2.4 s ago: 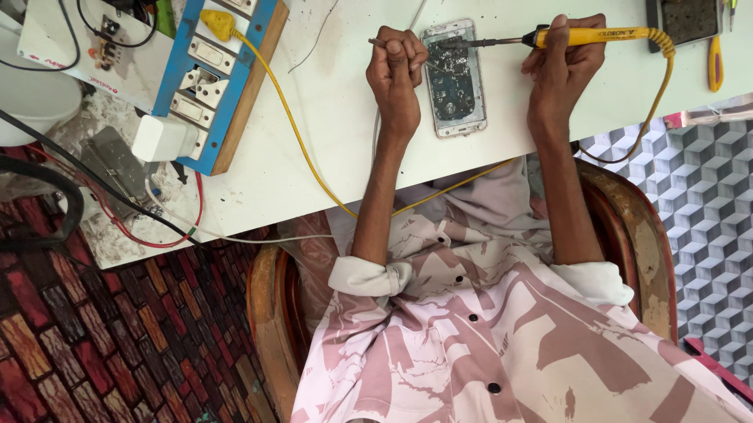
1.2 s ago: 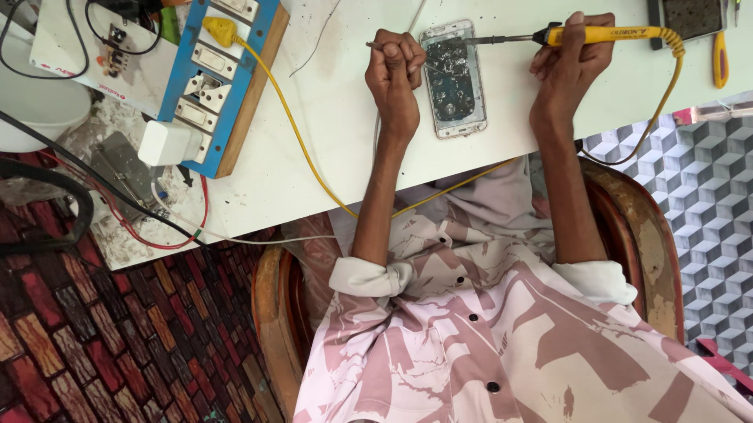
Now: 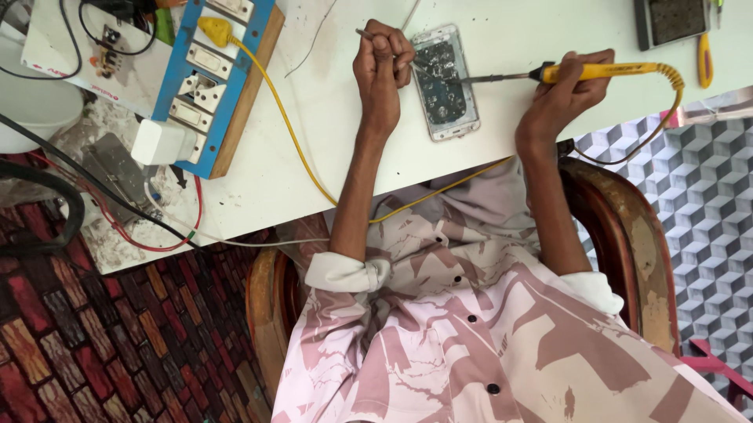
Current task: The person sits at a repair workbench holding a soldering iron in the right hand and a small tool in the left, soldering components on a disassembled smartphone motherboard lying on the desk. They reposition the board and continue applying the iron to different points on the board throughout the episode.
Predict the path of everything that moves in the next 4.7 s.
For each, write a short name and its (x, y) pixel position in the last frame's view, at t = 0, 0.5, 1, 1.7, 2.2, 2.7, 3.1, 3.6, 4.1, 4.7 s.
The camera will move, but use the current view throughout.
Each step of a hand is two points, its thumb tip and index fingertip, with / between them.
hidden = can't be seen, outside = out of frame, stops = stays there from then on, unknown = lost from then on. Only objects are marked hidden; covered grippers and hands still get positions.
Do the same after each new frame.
yellow soldering iron: (559, 74) (555, 81) (571, 72) (564, 79) (565, 79) (567, 76) (566, 76) (562, 85) (573, 83) (577, 79)
thin metal tweezers: (391, 49) (389, 48) (397, 48) (418, 37) (399, 52) (409, 53) (412, 59) (408, 53) hidden hidden
left hand: (377, 40)/(398, 50) (374, 35)/(395, 43) (375, 36)/(395, 33) (398, 29)/(422, 31) (384, 47)/(398, 29) (386, 40)/(402, 29) (402, 48)/(411, 33) (387, 35)/(407, 28) (444, 59)/(403, 60) (448, 127)/(435, 49)
right hand: (577, 54)/(572, 69) (569, 61)/(572, 81) (591, 53)/(589, 56) (577, 58)/(580, 80) (585, 56)/(582, 81) (594, 53)/(584, 80) (590, 55)/(582, 81) (595, 58)/(581, 81) (598, 65)/(584, 83) (602, 59)/(588, 79)

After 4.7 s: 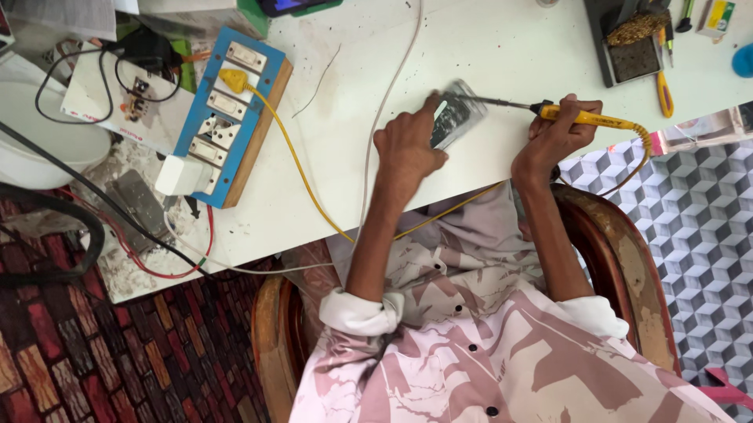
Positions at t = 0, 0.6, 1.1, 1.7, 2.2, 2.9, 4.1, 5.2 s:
yellow soldering iron: (557, 113) (544, 117) (538, 112) (541, 108) (548, 112) (539, 106) (528, 113) (541, 122)
thin metal tweezers: hidden (380, 112) (383, 98) (378, 100) (373, 105) (367, 105) (385, 111) (390, 113)
left hand: (441, 158)/(426, 90) (356, 92)/(371, 65) (367, 80)/(380, 58) (366, 86)/(372, 60) (355, 92)/(355, 68) (350, 94)/(357, 70) (369, 97)/(376, 82) (386, 106)/(394, 103)
right hand: (578, 95)/(567, 112) (558, 100)/(558, 116) (548, 92)/(546, 106) (555, 85)/(549, 103) (563, 91)/(561, 110) (553, 86)/(547, 103) (540, 92)/(537, 108) (554, 100)/(551, 116)

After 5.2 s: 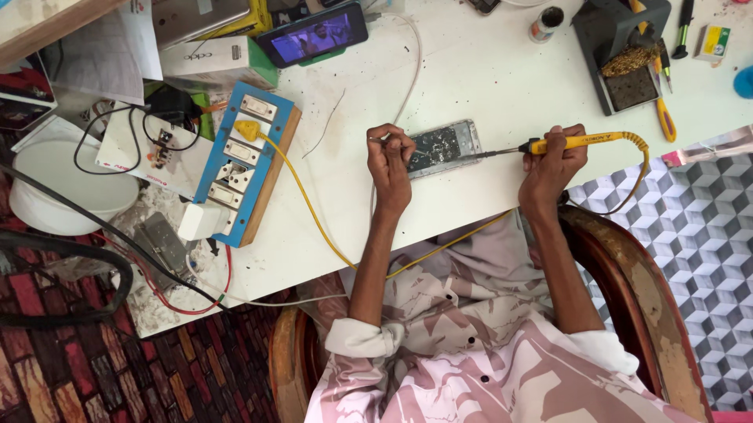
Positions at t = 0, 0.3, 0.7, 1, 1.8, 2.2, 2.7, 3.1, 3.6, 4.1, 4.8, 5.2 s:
yellow soldering iron: (546, 146) (540, 144) (535, 144) (544, 139) (540, 139) (541, 138) (537, 138) (562, 151) (550, 146) (542, 145) (550, 146) (541, 148)
right hand: (558, 124)/(556, 140) (552, 124)/(548, 140) (545, 123)/(546, 139) (557, 118)/(554, 134) (553, 118)/(550, 134) (552, 118)/(549, 135) (546, 116)/(545, 134) (575, 132)/(567, 149) (564, 128)/(557, 144) (556, 125)/(549, 141) (566, 125)/(559, 143) (554, 129)/(548, 144)

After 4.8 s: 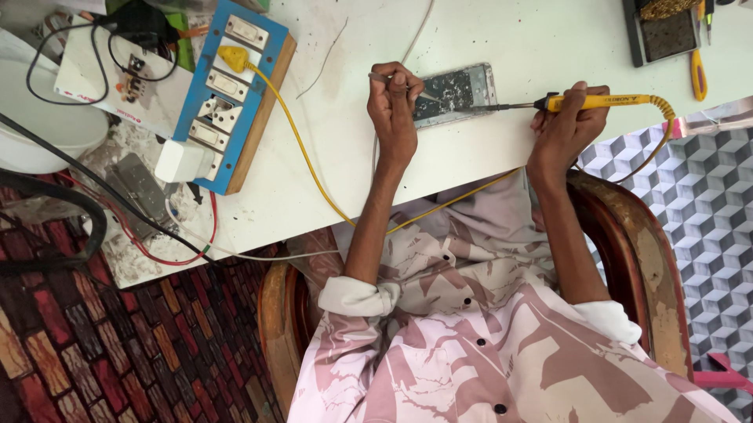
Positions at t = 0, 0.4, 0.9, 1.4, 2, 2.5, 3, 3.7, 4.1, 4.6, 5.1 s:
yellow soldering iron: (564, 103) (554, 104) (563, 104) (558, 101) (563, 99) (564, 104) (557, 99) (572, 97) (573, 96) (559, 97) (543, 121)
right hand: (584, 81)/(574, 101) (571, 84)/(563, 101) (583, 84)/(571, 102) (575, 80)/(565, 100) (581, 78)/(570, 100) (583, 84)/(573, 103) (573, 77)/(562, 97) (595, 78)/(579, 98) (596, 81)/(584, 86) (579, 82)/(576, 84) (537, 111)/(547, 112)

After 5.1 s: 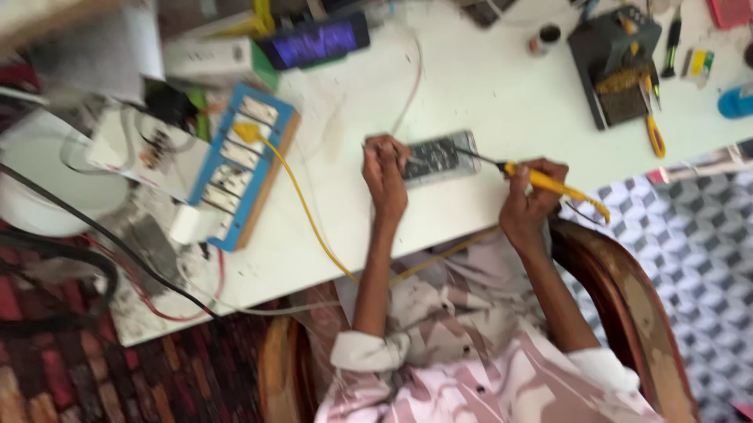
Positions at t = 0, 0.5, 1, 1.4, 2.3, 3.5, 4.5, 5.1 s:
yellow soldering iron: (527, 175) (529, 151) (531, 149) (541, 148) (528, 153) (516, 184) (527, 176) (528, 171)
right hand: (521, 167)/(530, 167) (535, 136)/(535, 144) (546, 135)/(536, 143) (555, 135)/(547, 145) (536, 143)/(542, 149) (514, 179)/(528, 177) (530, 170)/(541, 173) (529, 163)/(542, 166)

